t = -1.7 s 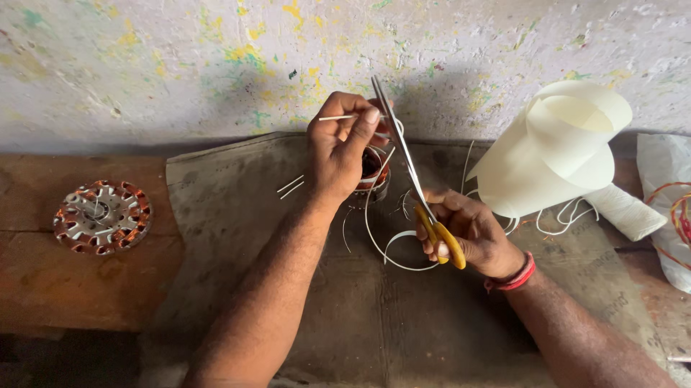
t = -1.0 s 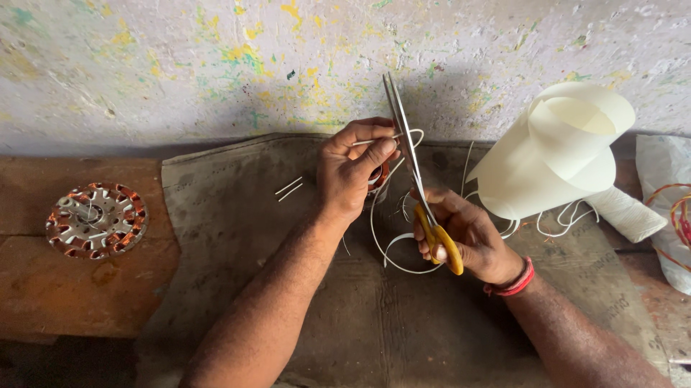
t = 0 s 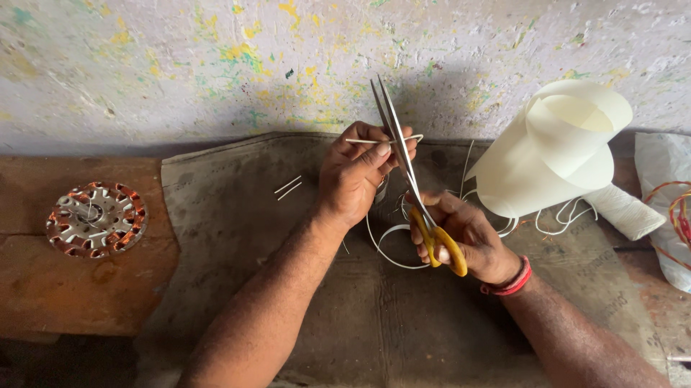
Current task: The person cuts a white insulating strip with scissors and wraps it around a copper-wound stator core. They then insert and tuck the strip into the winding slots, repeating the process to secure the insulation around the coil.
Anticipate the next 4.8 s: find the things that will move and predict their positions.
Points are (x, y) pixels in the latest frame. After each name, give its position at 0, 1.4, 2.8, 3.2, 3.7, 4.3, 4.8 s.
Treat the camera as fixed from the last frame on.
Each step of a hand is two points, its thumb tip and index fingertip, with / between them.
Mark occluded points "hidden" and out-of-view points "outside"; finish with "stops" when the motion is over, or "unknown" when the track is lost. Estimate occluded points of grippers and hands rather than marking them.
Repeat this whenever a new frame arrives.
yellow-handled scissors: (417, 196) (419, 195) (423, 190) (458, 170) (448, 171) (453, 207) (443, 201)
long white insulating strip: (370, 232) (373, 231) (372, 228) (375, 228) (381, 206) (377, 253) (377, 253)
short white insulating sleeve piece: hidden hidden hidden (384, 154) hidden hidden (403, 150)
left hand: (383, 146)/(383, 138) (384, 146)/(386, 141) (391, 153)/(394, 149) (401, 163)/(402, 159) (434, 276)/(443, 272) (450, 252)/(443, 250) (378, 161)/(379, 151)
right hand: (438, 255)/(410, 199) (447, 252)/(411, 203) (464, 243)/(410, 201) (478, 236)/(449, 176) (458, 218)/(460, 172) (465, 242)/(467, 218) (449, 184)/(441, 163)

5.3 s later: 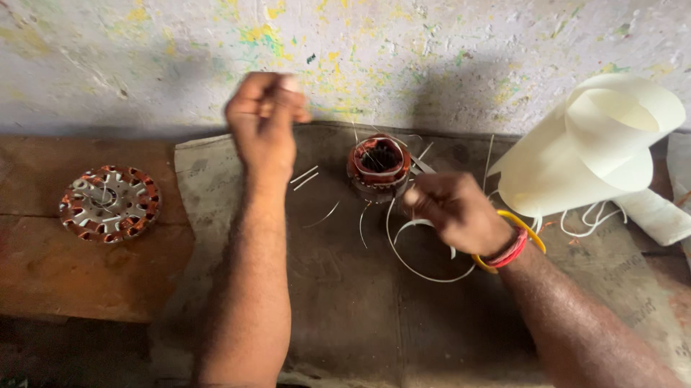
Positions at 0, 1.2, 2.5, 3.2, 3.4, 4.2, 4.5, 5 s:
left hand: (293, 85)/(294, 90) (319, 132)/(321, 144) (349, 180)/(352, 173) (345, 160)/(345, 156) (355, 172)/(355, 162) (369, 172)/(368, 171) (343, 166)/(345, 166) (316, 158)/(316, 158)
right hand: (407, 197)/(416, 211) (421, 165)/(418, 188) (393, 221)/(385, 212) (389, 226)/(392, 218) (399, 265)/(400, 260) (394, 310)/(398, 306) stops

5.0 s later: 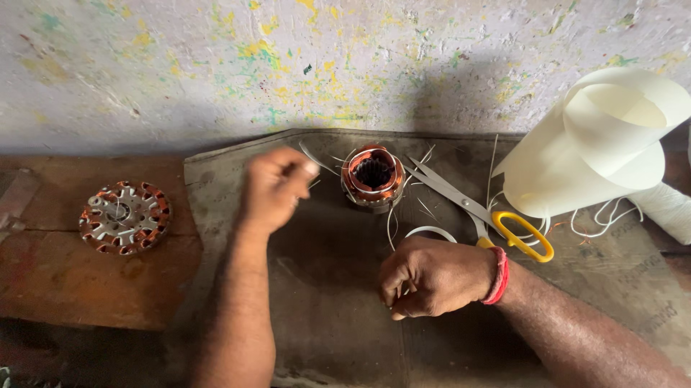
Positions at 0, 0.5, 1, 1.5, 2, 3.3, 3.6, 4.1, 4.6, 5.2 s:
left hand: (314, 168)/(313, 168) (344, 190)/(331, 184) (361, 190)/(353, 180) (365, 189)/(363, 185) (313, 168)/(310, 166) (330, 173)/(322, 178) (362, 191)/(357, 174) (362, 193)/(361, 192) (323, 183)/(320, 174) (378, 196)/(378, 183)
right hand: (393, 319)/(399, 312) (395, 314)/(401, 309) (394, 314)/(401, 308) (397, 321)/(400, 312) (410, 311)/(410, 300) (439, 155)/(434, 159) (406, 208)/(404, 211) (398, 276)/(399, 275) (461, 235)/(452, 231) (423, 197)/(426, 190)

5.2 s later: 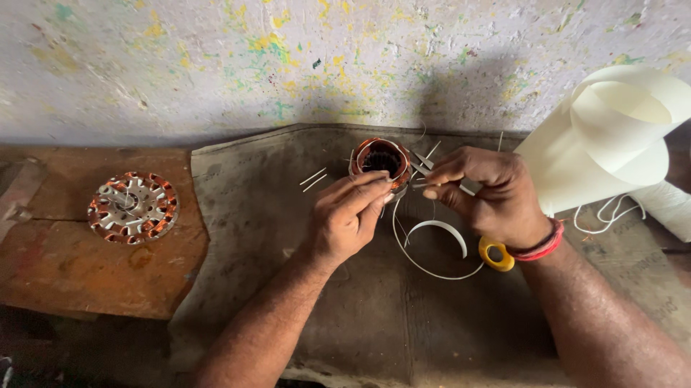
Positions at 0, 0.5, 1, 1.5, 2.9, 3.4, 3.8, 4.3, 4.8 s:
short white insulating sleeve piece: (420, 186) (427, 184) (419, 183) (413, 184) (410, 186) (405, 189) (411, 186) stops
left hand: (387, 192)/(387, 180) (408, 193)/(403, 184) (393, 191)/(387, 180) (393, 195)/(386, 191) stops
right hand: (432, 194)/(435, 187) (443, 198)/(453, 188) (436, 185)/(445, 179) (430, 177)/(438, 177) (430, 175)/(438, 178) (423, 180)/(432, 181) (430, 176)/(440, 179) stops

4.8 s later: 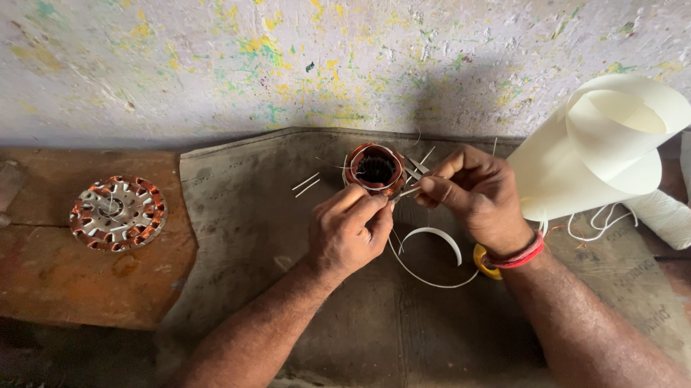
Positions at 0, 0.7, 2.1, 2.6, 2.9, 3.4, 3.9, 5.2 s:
short white insulating sleeve piece: (409, 192) (403, 196) (407, 196) (410, 194) (405, 197) (397, 200) (398, 201) (395, 194)
left hand: (391, 205)/(383, 200) (391, 205)/(385, 200) (393, 205)/(385, 200) (394, 205)/(386, 201) (393, 205)/(385, 201) (398, 206)/(392, 174) (390, 212)/(394, 172) (382, 194)/(380, 185)
right hand: (428, 182)/(439, 186) (423, 188)/(435, 190) (425, 187)/(438, 189) (429, 186)/(444, 188) (424, 190)/(436, 192) (419, 201)/(423, 192) (416, 205)/(418, 195) (407, 204)/(406, 194)

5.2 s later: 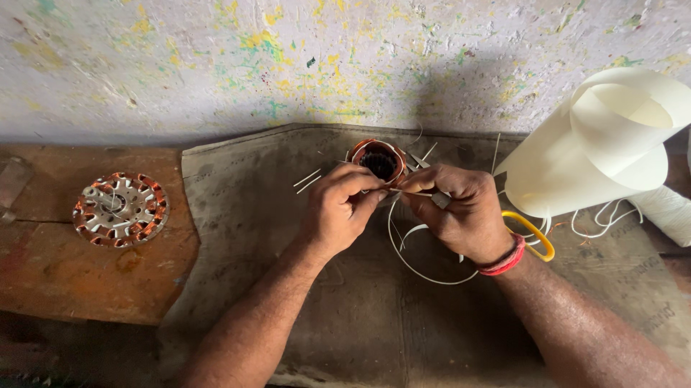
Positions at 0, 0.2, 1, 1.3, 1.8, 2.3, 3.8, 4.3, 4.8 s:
short white insulating sleeve piece: (395, 191) (393, 194) (382, 193) (377, 190) (380, 190) (391, 198) (400, 189) hidden hidden
left hand: (382, 191)/(381, 181) (383, 193)/(382, 185) (369, 186)/(371, 178) (368, 185)/(372, 178) (364, 189)/(372, 165) (383, 198)/(385, 184) (400, 197)/(401, 176) (371, 182)/(372, 172) (372, 183)/(373, 174)
right hand: (408, 200)/(407, 191) (400, 205)/(409, 196) (388, 205)/(395, 194) (381, 202)/(388, 189) (401, 207)/(404, 198) (398, 209)/(402, 204) (409, 192)/(419, 190) (417, 183)/(427, 179) (439, 179)/(444, 174)

